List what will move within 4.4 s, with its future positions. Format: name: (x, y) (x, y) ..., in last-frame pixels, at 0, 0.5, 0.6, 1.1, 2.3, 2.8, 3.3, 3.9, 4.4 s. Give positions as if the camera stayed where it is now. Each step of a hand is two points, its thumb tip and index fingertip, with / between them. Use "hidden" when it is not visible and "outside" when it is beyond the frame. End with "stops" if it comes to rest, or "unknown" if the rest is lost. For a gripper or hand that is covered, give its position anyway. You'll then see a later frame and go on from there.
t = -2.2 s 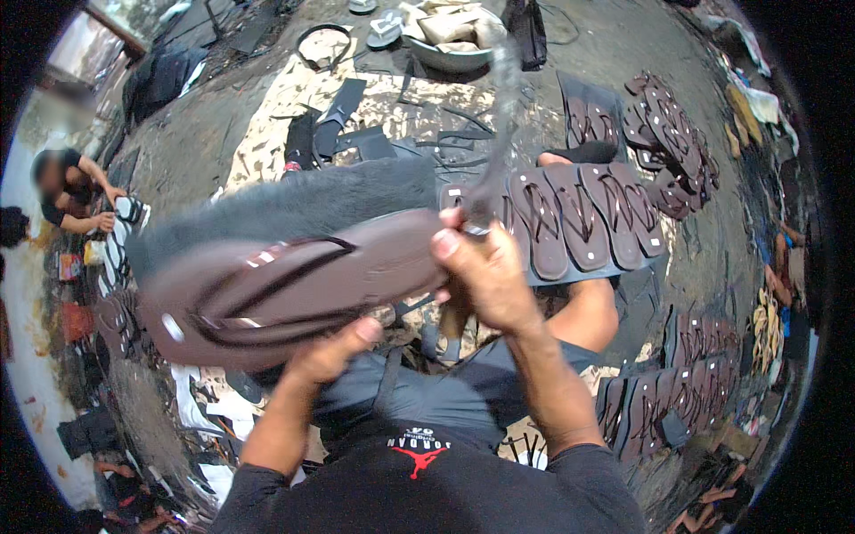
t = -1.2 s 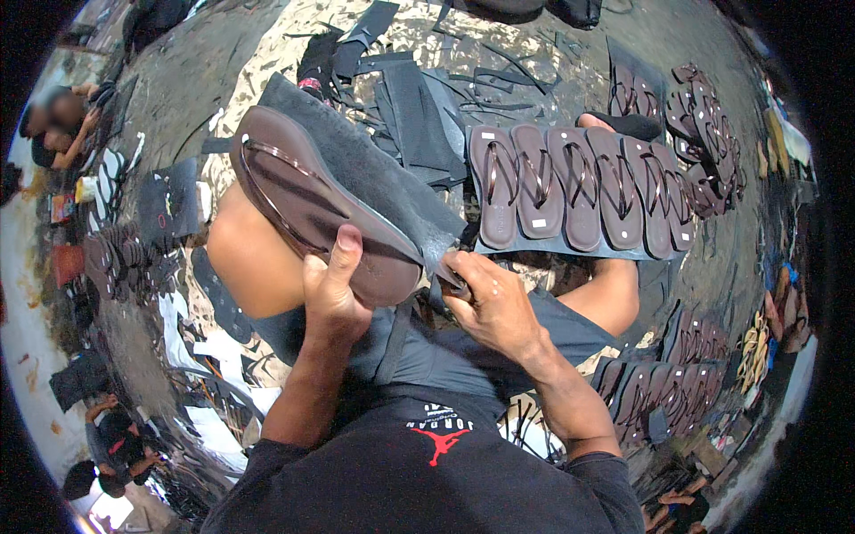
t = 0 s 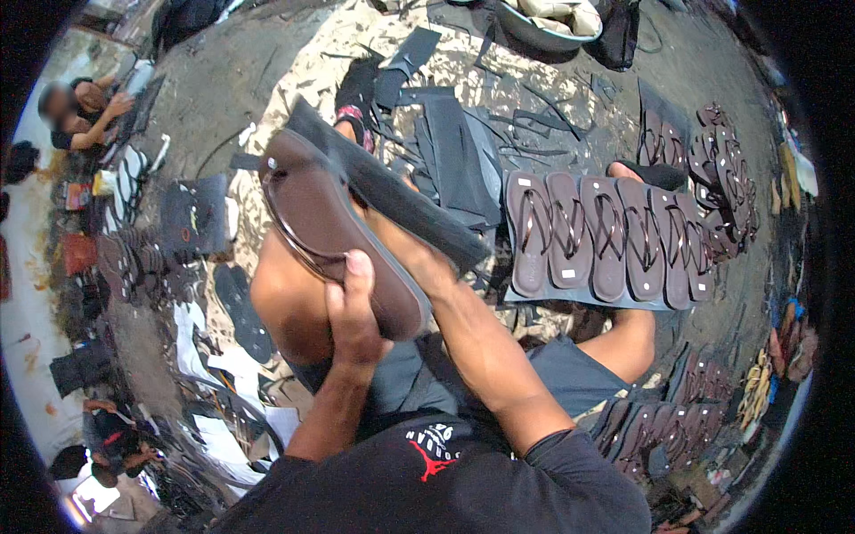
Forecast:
long knife with wooden handle: (440, 256) (398, 166) (410, 200) (360, 270) (475, 265) (457, 245) (432, 278) (686, 287) (584, 319)
brown flip-flop with round sticker: (341, 238) (376, 325) (369, 346) (384, 368) (398, 225) (398, 266) (379, 278) (690, 216) hidden
left hand: (365, 258)/(378, 249) (325, 270)/(341, 230) (333, 270)/(345, 250) (355, 307)/(352, 278) (386, 226)/(421, 203) (389, 263)/(419, 235) (377, 296)/(401, 274) (506, 265)/(494, 251) (535, 235)/(508, 233)
right hand: (352, 190)/(357, 180) (397, 286)/(404, 251) (403, 329)/(414, 289) (418, 315)/(415, 288) (484, 303)/(501, 283) (489, 304)/(496, 267) (463, 319)/(465, 288) (671, 270)/(655, 259) (564, 348)/(573, 332)

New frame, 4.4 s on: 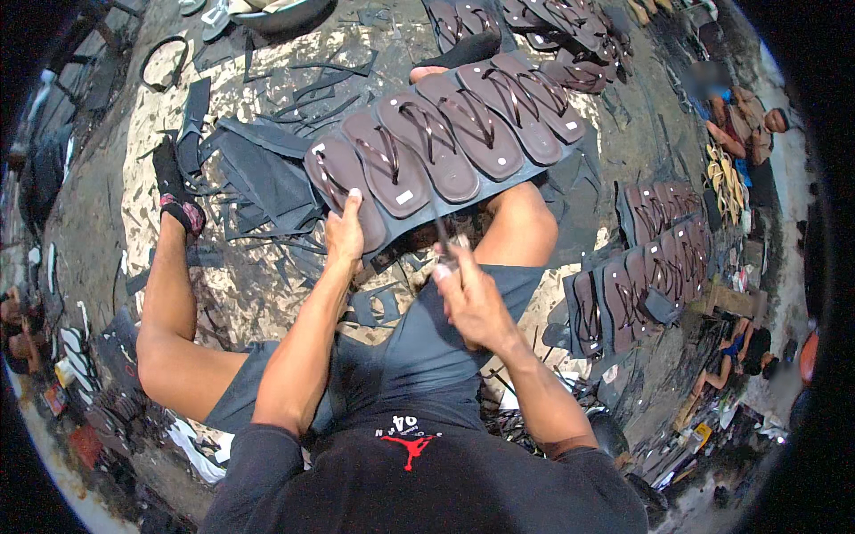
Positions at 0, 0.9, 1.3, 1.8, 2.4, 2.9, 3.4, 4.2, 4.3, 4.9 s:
long knife with wooden handle: (442, 234) (310, 177) (251, 155) (287, 345) (239, 338) (213, 366) (349, 128) (275, 327) (275, 327) (168, 207)
brown flip-flop with rectangular sticker: (345, 191) (326, 233) (251, 281) (243, 401) (228, 403) (242, 395) (194, 330) (238, 334) (238, 331) (256, 340)
left hand: (359, 190)/(348, 203) (332, 262)/(338, 260) (265, 316)/(255, 286) (182, 354)/(206, 338) (210, 384)/(234, 360) (252, 387)/(266, 344) (130, 407)/(149, 298) (249, 352)/(260, 328) (250, 354)/(262, 331) (268, 370)/(272, 349)
right hand: (438, 274)/(444, 252) (329, 170)/(331, 180) (243, 229)/(254, 219) (334, 360)/(320, 341) (306, 341)/(274, 317) (271, 338)/(250, 326) (341, 263)/(329, 217) (336, 337)/(316, 310) (334, 338)/(315, 312) (189, 246)/(188, 228)

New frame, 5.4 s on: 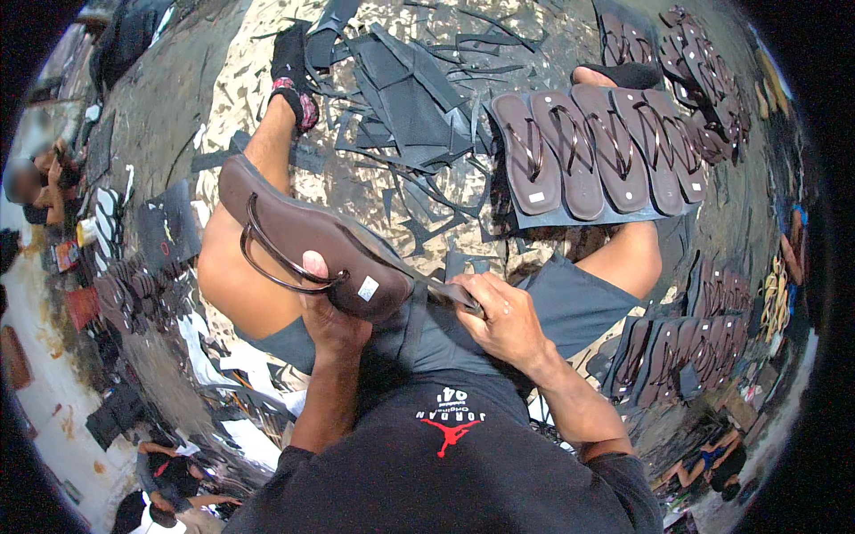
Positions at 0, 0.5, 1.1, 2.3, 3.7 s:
long knife with wooden handle: (401, 268) (322, 217) (405, 236) (316, 279) (376, 188)
brown flip-flop with rectangular sticker: (314, 244) (328, 250) (345, 309) (360, 338) (346, 209)
left hand: (299, 261)/(330, 243) (328, 274)/(346, 249) (306, 240)/(323, 226) (367, 326)/(389, 284) (373, 239)/(375, 223)
right hand: (461, 309)/(455, 284) (371, 244)/(363, 216) (397, 269)/(401, 240) (438, 272)/(401, 238) (392, 207)/(382, 185)

